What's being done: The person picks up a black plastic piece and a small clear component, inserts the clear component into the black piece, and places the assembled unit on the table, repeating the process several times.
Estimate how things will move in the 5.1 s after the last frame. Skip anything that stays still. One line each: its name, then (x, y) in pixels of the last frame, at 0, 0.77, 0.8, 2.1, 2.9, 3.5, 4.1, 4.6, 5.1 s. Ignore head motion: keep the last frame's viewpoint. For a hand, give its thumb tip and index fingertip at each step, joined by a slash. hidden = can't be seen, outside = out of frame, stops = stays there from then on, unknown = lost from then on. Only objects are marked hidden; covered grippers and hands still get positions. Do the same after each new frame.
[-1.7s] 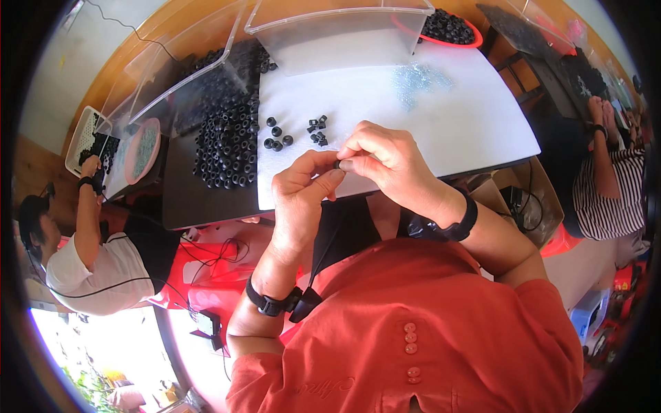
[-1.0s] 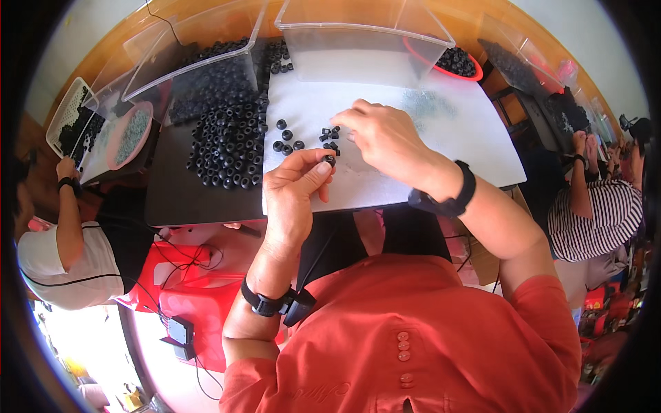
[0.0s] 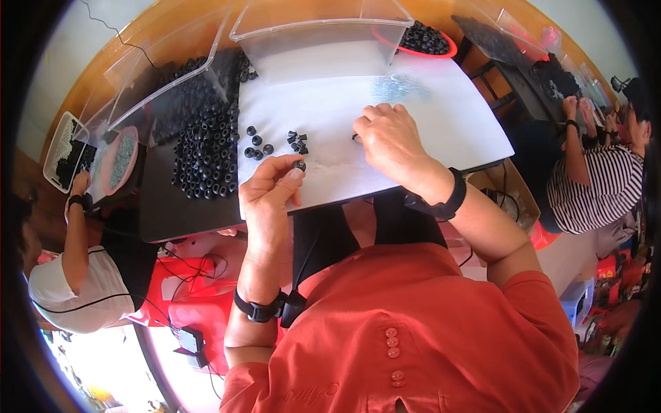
round black plastic piece: (299, 166) (326, 117) (327, 116) (328, 135) (327, 155) stops
small black plastic insert: (354, 137) (335, 167) (335, 166) hidden (330, 145) (332, 149) (333, 153) hidden hidden
left hand: (297, 171)/(299, 159) (320, 120)/(324, 114) (319, 119)/(324, 114) (317, 137)/(327, 133) (320, 158)/(322, 151) (322, 162)/(325, 154) stops
right hand: (367, 136)/(365, 137) (350, 166)/(352, 163) (346, 170)/(348, 167) (334, 188)/(331, 181) (337, 142)/(339, 138) (330, 151)/(333, 152) (340, 155)/(345, 152) (339, 155)/(352, 154) (334, 148)/(342, 147)

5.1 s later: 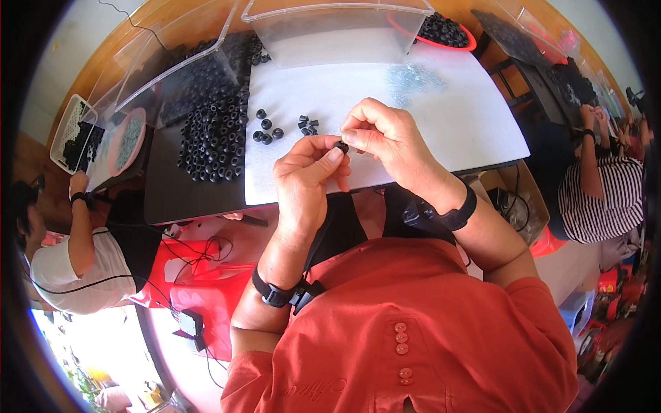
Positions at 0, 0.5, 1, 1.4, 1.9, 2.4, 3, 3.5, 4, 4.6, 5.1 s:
round black plastic piece: (341, 147) (340, 149) (342, 149) (344, 151) (342, 150) (339, 151) (353, 147) (353, 157) (361, 161) (358, 155) (365, 146)
left hand: (337, 149)/(338, 143) (335, 148)/(338, 143) (337, 151)/(338, 145) (341, 152)/(341, 147) (336, 150)/(338, 145) (335, 152)/(337, 146) (343, 148)/(351, 153) (345, 152)/(351, 160) (350, 163)/(350, 155) (354, 163)/(360, 153) (359, 155)/(360, 148)
right hand: (346, 135)/(354, 134) (341, 142)/(354, 141) (354, 146)/(356, 142) (358, 143)/(362, 141) (355, 143)/(357, 143) (348, 158)/(352, 149) (350, 152)/(364, 143) (344, 163)/(360, 149) (363, 165)/(367, 149) (369, 157)/(369, 146) (381, 150)/(373, 146)

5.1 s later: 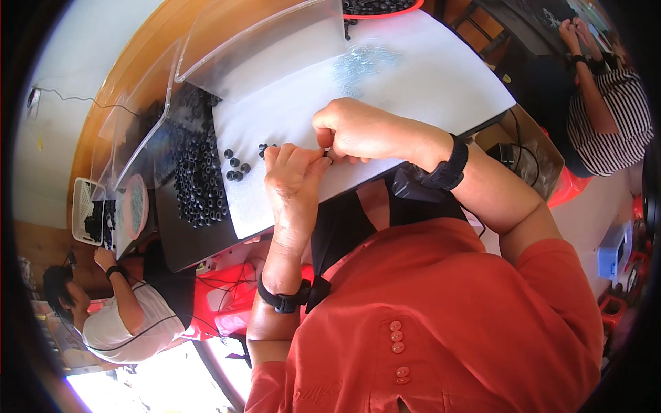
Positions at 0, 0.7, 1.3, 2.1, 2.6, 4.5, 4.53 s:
round black plastic piece: (239, 176) (239, 176) (239, 176) (239, 177) (249, 184) (279, 178) (278, 176)
left hand: (324, 164)/(322, 158) (326, 166)/(320, 167) (196, 133)/(192, 131) (241, 181)/(235, 173) (251, 190)/(248, 179) (282, 182)/(283, 170) (281, 181)/(281, 169)
right hand: (344, 153)/(335, 151) (333, 148)/(334, 146) (395, 112)/(401, 106) (385, 109)/(385, 109) (404, 109)/(404, 107) (275, 160)/(283, 154) (276, 155)/(283, 148)

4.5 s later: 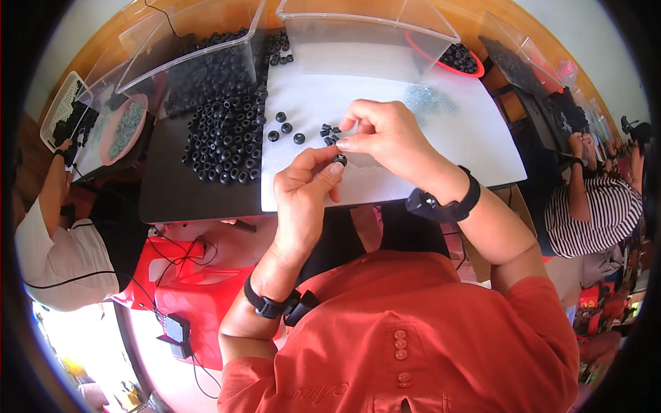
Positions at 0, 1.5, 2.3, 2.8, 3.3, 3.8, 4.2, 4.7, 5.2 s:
round black plastic piece: (341, 160) (373, 174) (392, 163) (392, 164) (389, 166) (393, 168) (394, 169) (395, 170) (406, 168)
small black plastic insert: hidden hidden (396, 151) (384, 158) (386, 159) (388, 160) hidden hidden hidden
left hand: (340, 166)/(342, 155) (362, 177)/(366, 165) (377, 166)/(380, 155) (374, 164)/(375, 155) (378, 166)/(377, 160) (376, 169)/(375, 160) (378, 171)/(376, 163) (371, 165)/(371, 157) (380, 163)/(383, 173)
right hand: (345, 139)/(353, 137) (395, 153)/(396, 154) (398, 148)/(404, 145) (389, 153)/(398, 150) (386, 156)/(394, 158) (393, 163)/(399, 158) (384, 178)/(397, 168) (381, 178)/(391, 165) (386, 174)/(403, 162)

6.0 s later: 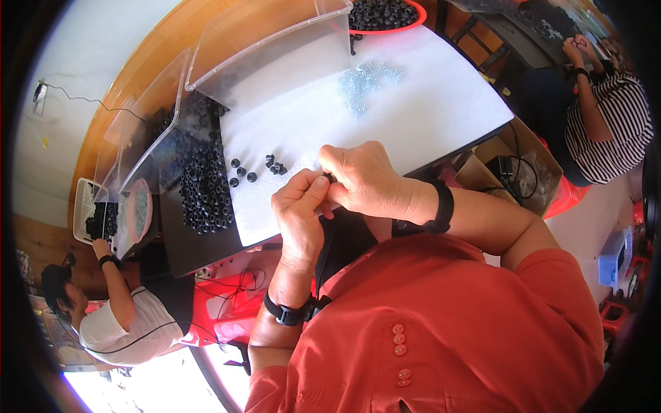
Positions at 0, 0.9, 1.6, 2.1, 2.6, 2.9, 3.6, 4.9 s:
round black plastic piece: (251, 177) (251, 177) (251, 177) (251, 177) (251, 177) (251, 177) (251, 177) (278, 175)
small clear component: hidden hidden hidden hidden hidden hidden (371, 151) (325, 170)
left hand: (321, 177)/(331, 181) (208, 113)/(196, 96) (368, 158)/(357, 117) (352, 178)/(346, 150) (350, 167)/(342, 145) (337, 163)/(333, 148) (356, 143)/(363, 145) (276, 180)/(275, 174)
right hand: (326, 185)/(330, 171) (390, 121)/(393, 110) (391, 128)/(383, 117) (390, 125)/(389, 123) (389, 126)/(390, 125) (390, 126)/(391, 125) (375, 155)/(378, 142) (329, 170)/(332, 165)

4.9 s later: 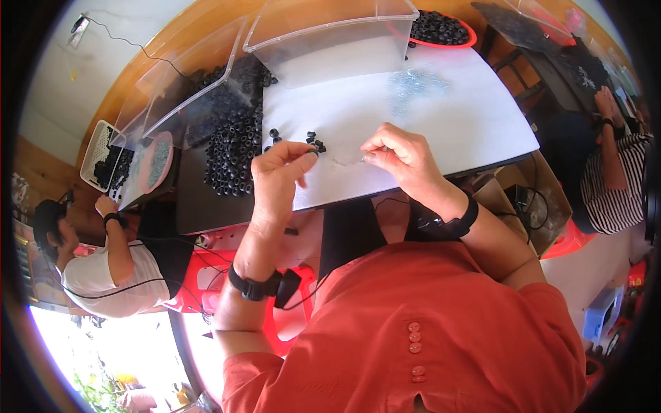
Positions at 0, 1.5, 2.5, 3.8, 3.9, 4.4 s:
round black plastic piece: (313, 153) (304, 159) (304, 160) (358, 154) stops
left hand: (311, 158)/(310, 151) (297, 160)/(306, 149) (299, 161)/(307, 150) (351, 155)/(356, 147) stops
right hand: (367, 157)/(371, 153) (322, 128)/(316, 127) (391, 147)/(393, 147) (362, 147)/(367, 142) (361, 149)/(366, 144) (361, 150)/(363, 147)

